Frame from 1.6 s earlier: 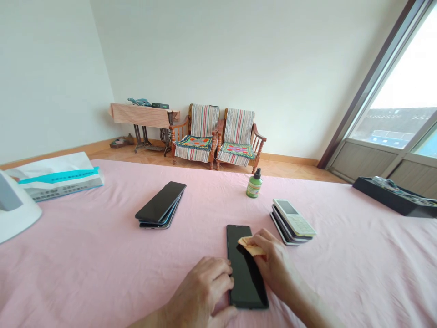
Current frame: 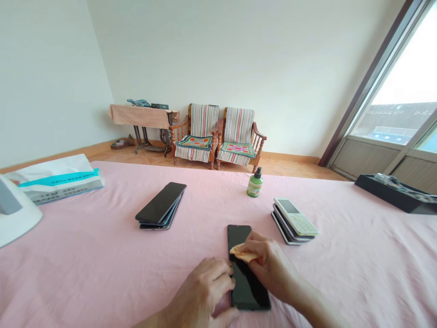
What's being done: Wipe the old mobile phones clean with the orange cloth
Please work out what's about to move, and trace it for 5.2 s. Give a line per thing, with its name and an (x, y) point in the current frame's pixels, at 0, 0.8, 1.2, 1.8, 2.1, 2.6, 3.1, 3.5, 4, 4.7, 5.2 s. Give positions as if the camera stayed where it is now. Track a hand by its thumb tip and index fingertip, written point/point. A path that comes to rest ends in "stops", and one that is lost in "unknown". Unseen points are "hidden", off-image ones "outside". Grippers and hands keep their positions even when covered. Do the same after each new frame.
orange cloth: (242, 253) (243, 233) (245, 231) (236, 234) (232, 237) (254, 276) (261, 261) (259, 253) (254, 283) (240, 267) (239, 261)
left hand: (235, 319)/(241, 297) (234, 320)/(241, 294) (233, 317)/(242, 291) (233, 318)/(240, 291) (232, 316)/(240, 290) (230, 315)/(241, 293) (231, 314)/(239, 290) (232, 314)/(240, 292) (234, 320)/(235, 248) (236, 326)/(235, 249) (239, 327)/(237, 247)
right hand: (252, 257)/(239, 262) (251, 237)/(238, 236) (250, 237)/(236, 235) (246, 239)/(232, 238) (245, 240)/(228, 236) (259, 277)/(245, 280) (266, 268)/(257, 272) (264, 259)/(255, 264) (266, 293)/(246, 292) (250, 278)/(230, 277) (246, 271)/(229, 271)

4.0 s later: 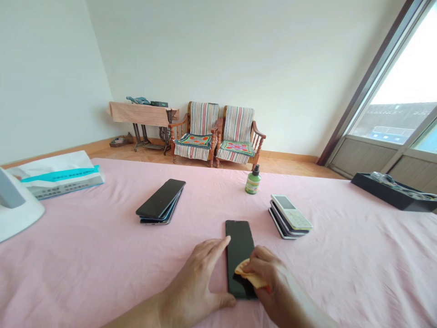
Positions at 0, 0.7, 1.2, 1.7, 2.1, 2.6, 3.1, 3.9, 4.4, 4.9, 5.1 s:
orange cloth: (250, 274) (237, 259) (236, 253) (253, 296) (267, 300) (270, 304) (242, 233) (248, 270) (251, 252) (261, 273) (260, 265)
left hand: (230, 308)/(232, 242) (232, 313)/(233, 242) (235, 314)/(234, 240) (238, 307)/(235, 250) (239, 307)/(235, 251) (239, 307)/(236, 250) (238, 311)/(232, 236) (239, 310)/(235, 245) stops
right hand: (261, 283)/(243, 282) (246, 270)/(228, 268) (243, 263)/(226, 263) (255, 300)/(238, 304) (265, 301)/(252, 311) (269, 307)/(256, 318) (247, 237)/(236, 239) (252, 274)/(239, 278) (252, 254)/(242, 256) (264, 276)/(248, 277) (261, 269)/(246, 269)

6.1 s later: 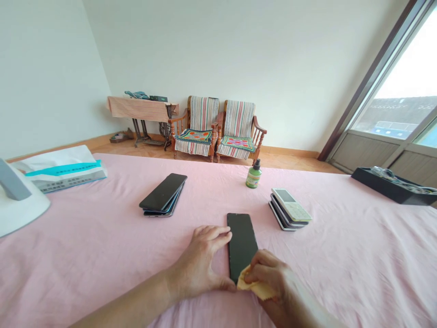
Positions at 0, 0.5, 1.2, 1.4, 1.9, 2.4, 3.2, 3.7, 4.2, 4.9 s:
dark blue smartphone: (242, 247) (242, 246) (244, 249) (242, 245) (244, 249) (242, 249) (243, 247) (231, 243) (225, 229) (230, 231)
orange cloth: (254, 285) (236, 267) (246, 240) (243, 274) (241, 216) (241, 250) (262, 247) (245, 238) (247, 229) (240, 233)
left hand: (241, 294)/(236, 238) (239, 292)/(236, 240) (242, 299)/(235, 238) (241, 296)/(235, 239) (244, 298)/(236, 240) (234, 298)/(231, 239) (234, 291)/(240, 254) (231, 279)/(234, 252) (221, 248)/(220, 255) (217, 250)/(222, 257)
right hand: (257, 288)/(240, 291) (245, 270)/(224, 271) (253, 248)/(236, 244) (246, 275)/(231, 272) (244, 216)/(236, 219) (241, 247)/(228, 248) (251, 247)/(253, 258) (235, 237)/(235, 245) (240, 228)/(233, 227) (240, 240)/(228, 227)

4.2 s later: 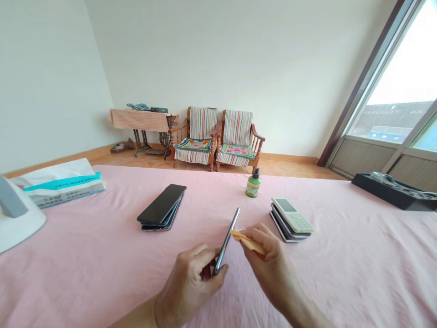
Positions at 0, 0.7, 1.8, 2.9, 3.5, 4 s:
orange cloth: (248, 242) (242, 247) (251, 229) (250, 229) (247, 236) (260, 224)
left hand: (222, 264)/(221, 272) (218, 267)/(223, 274) (217, 265)/(225, 256) (217, 263)/(226, 255) (218, 261)/(227, 256) (210, 242)/(210, 244)
right hand: (241, 242)/(233, 241) (242, 255)/(228, 241) (250, 231)/(238, 222) (250, 232)/(241, 225) (246, 237)/(236, 226) (255, 220)/(252, 222)

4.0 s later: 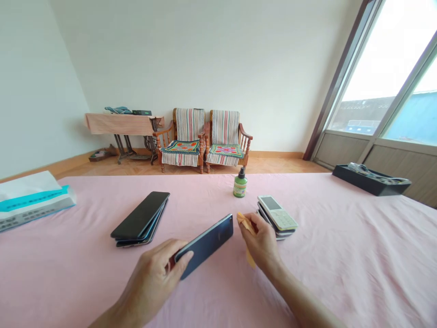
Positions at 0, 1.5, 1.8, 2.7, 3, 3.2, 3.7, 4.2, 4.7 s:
dark blue smartphone: (205, 245) (208, 253) (206, 254) (205, 235) (203, 236) (205, 235) (214, 240) stops
orange cloth: (246, 226) (243, 225) (244, 240) (251, 229) (249, 230) (250, 227) (257, 232) (239, 247) (239, 263)
left hand: (192, 254)/(193, 255) (191, 258)/(190, 257) (189, 258)/(190, 256) (185, 243)/(187, 236) (187, 243)/(190, 238) (191, 245)/(194, 241) (202, 255)/(205, 258) (203, 259)/(204, 264) (204, 258)/(211, 251)
right hand: (240, 222)/(238, 225) (239, 221)/(236, 228) (242, 239)/(243, 251) (245, 232)/(245, 235) (241, 231)/(238, 234) (241, 229)/(236, 225) (246, 221)/(242, 225) (226, 237)/(235, 259) (225, 244)/(223, 255)

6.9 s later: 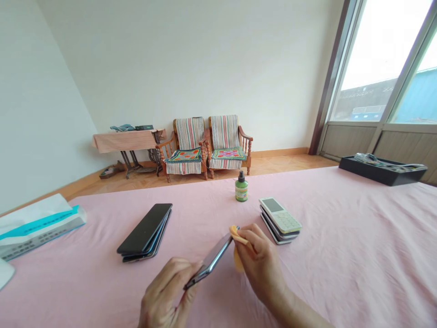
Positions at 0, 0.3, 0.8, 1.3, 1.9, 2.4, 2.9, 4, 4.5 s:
dark blue smartphone: (212, 259) (210, 257) (212, 255) (206, 260) (201, 265) (200, 264) (201, 264) (199, 263) (204, 264)
orange cloth: (238, 242) (224, 266) (219, 277) (234, 253) (239, 261) (227, 292) (218, 296) (232, 275) (213, 293)
left hand: (193, 282)/(202, 270) (195, 277)/(203, 267) (195, 278)/(204, 268) (189, 280)/(200, 270) (194, 277)/(204, 264) (194, 275)/(205, 261) (198, 280)/(208, 264) (196, 277)/(206, 260) (200, 282)/(211, 264)
right hand: (237, 239)/(232, 248) (227, 265)/(216, 264) (222, 283)/(207, 273) (231, 243)/(229, 254) (235, 257)/(231, 254) (229, 290)/(215, 285) (226, 294)/(208, 285) (236, 281)/(222, 277) (218, 299)/(200, 302)

